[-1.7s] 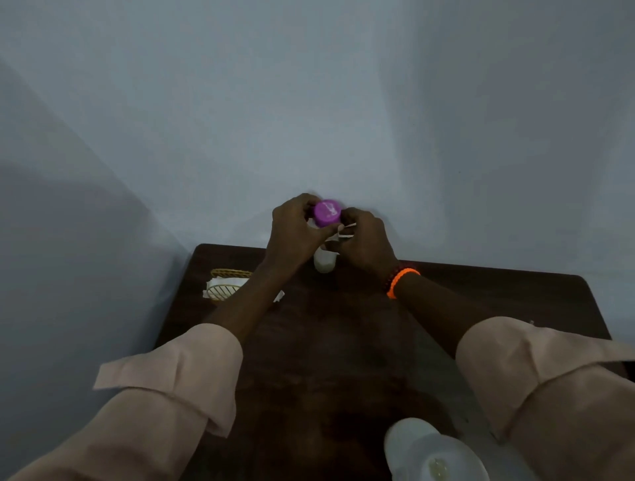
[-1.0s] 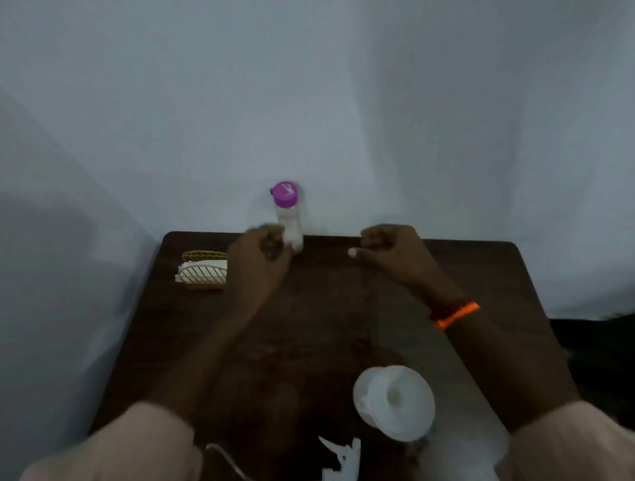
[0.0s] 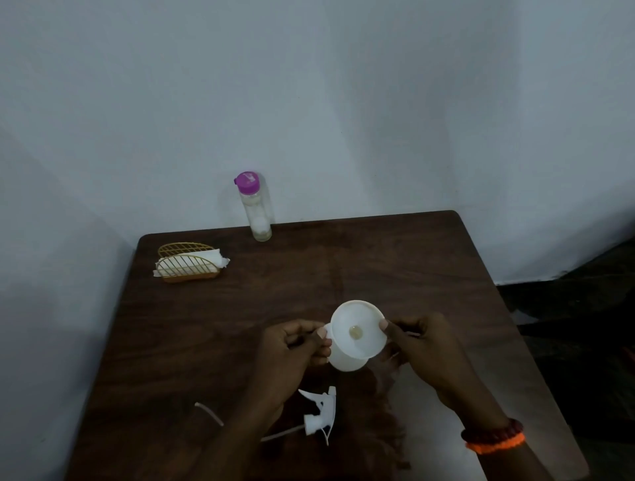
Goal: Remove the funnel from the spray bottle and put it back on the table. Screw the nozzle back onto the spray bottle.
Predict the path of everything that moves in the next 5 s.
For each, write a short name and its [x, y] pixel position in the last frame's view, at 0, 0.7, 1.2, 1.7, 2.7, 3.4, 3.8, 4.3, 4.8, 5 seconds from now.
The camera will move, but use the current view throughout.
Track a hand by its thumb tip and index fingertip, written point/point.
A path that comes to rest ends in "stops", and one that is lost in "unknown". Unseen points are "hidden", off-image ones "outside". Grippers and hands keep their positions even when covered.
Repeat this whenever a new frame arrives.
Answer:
white plastic funnel: [357, 330] [359, 324] [336, 259] [304, 233] [288, 239] stops
white trigger spray nozzle with tube: [323, 413] [323, 413] [323, 413] [323, 413] [323, 413] [323, 413] [326, 406] [322, 403] [313, 414] [347, 419]
left hand: [321, 332]/[327, 328] [322, 328]/[328, 322] [299, 263]/[303, 255] [280, 234]/[281, 230] [267, 254]/[265, 249] [216, 441]/[208, 442] [216, 426]/[216, 424] [212, 414]/[214, 412] [215, 429]/[217, 426] [227, 427]/[223, 424]
right hand: [383, 321]/[374, 324] [386, 313]/[375, 317] [362, 253]/[353, 247] [322, 237]/[321, 231] [339, 246]/[342, 243] [328, 415]/[341, 424] [319, 422]/[336, 430] [315, 419]/[333, 431] [309, 429]/[317, 438] [345, 441]/[340, 444]

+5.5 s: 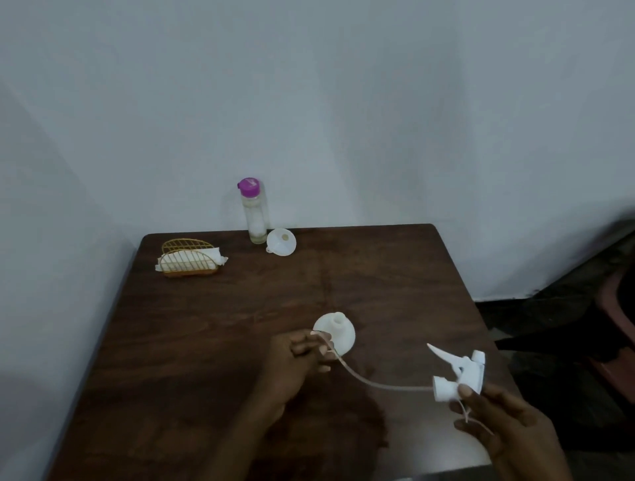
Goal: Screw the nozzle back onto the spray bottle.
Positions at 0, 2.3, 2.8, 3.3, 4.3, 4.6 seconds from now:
white trigger spray nozzle with tube: [463, 377] [403, 411] [350, 288] [338, 302] stops
left hand: [328, 349]/[330, 340] [347, 324]/[346, 299] [347, 327]/[343, 301] [351, 323]/[340, 319] stops
right hand: [455, 401]/[454, 385] [418, 411]/[394, 393] [356, 295]/[356, 284] [342, 310]/[344, 305] stops

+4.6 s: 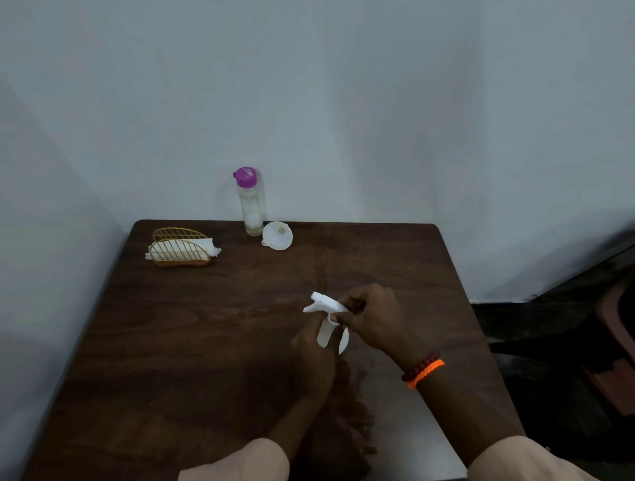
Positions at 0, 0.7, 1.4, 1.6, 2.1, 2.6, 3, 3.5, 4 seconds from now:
left hand: [342, 328]/[335, 324] [342, 338]/[328, 325] [341, 325]/[332, 321] [344, 330]/[332, 323] [340, 330]/[332, 320] [341, 327]/[324, 324] [341, 331]/[327, 314] [341, 331]/[328, 311] [346, 330]/[322, 305]

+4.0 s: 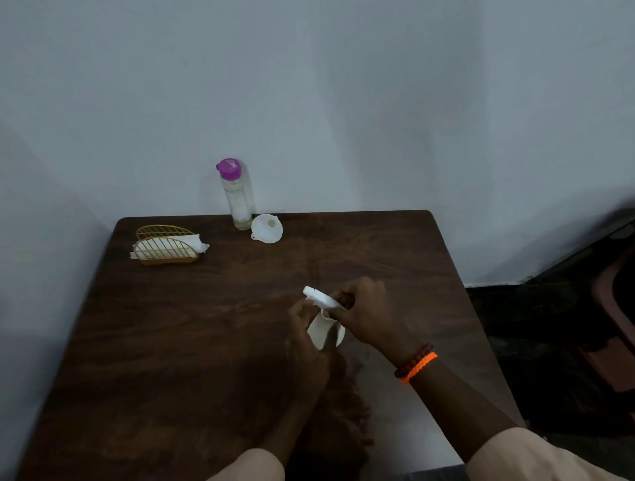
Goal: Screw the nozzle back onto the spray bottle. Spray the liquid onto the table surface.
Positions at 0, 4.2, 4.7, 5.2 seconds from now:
white trigger spray nozzle with tube: [320, 299] hidden hidden [335, 291]
translucent white spray bottle: [325, 331] hidden hidden [339, 321]

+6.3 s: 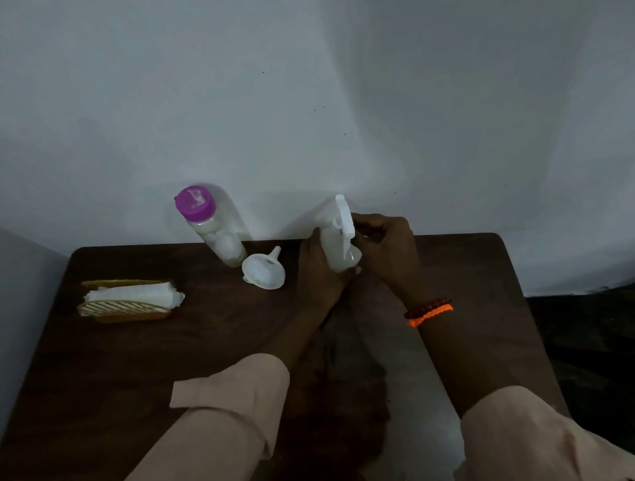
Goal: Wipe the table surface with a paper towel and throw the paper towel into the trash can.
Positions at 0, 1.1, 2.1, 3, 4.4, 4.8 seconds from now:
white paper towel: hidden [112, 302] [113, 298] outside outside outside
left hand: [360, 258]/[322, 237] [40, 321]/[42, 315] [66, 301]/[67, 296] outside outside outside
right hand: [347, 231]/[349, 216] [176, 306]/[175, 297] [163, 287]/[162, 284] outside outside outside

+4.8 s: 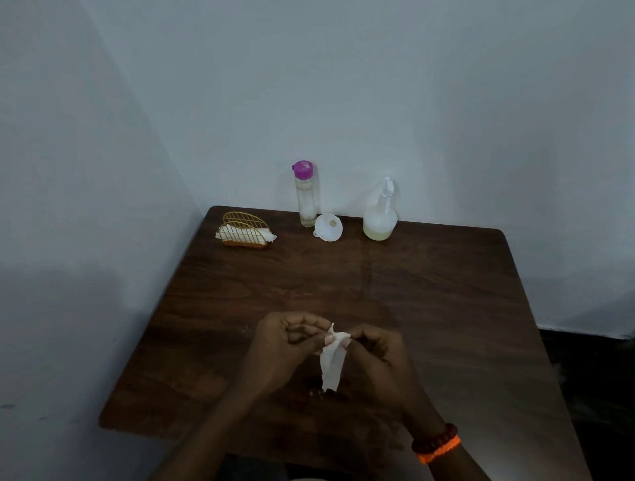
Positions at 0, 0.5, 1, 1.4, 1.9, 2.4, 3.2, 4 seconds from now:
white paper towel: [333, 359] [346, 367] [373, 361] [361, 332] [335, 325] [234, 326] [354, 352] [289, 357]
left hand: [330, 337]/[331, 327] [311, 319]/[318, 309] [298, 334]/[304, 337] [184, 336]/[181, 323] [182, 344]/[179, 325] stops
right hand: [347, 336]/[334, 343] [358, 346]/[354, 329] [380, 359]/[370, 355] [353, 350]/[357, 328] [311, 331]/[331, 307] [211, 343]/[225, 321] [323, 361]/[352, 333] [263, 381]/[284, 346]

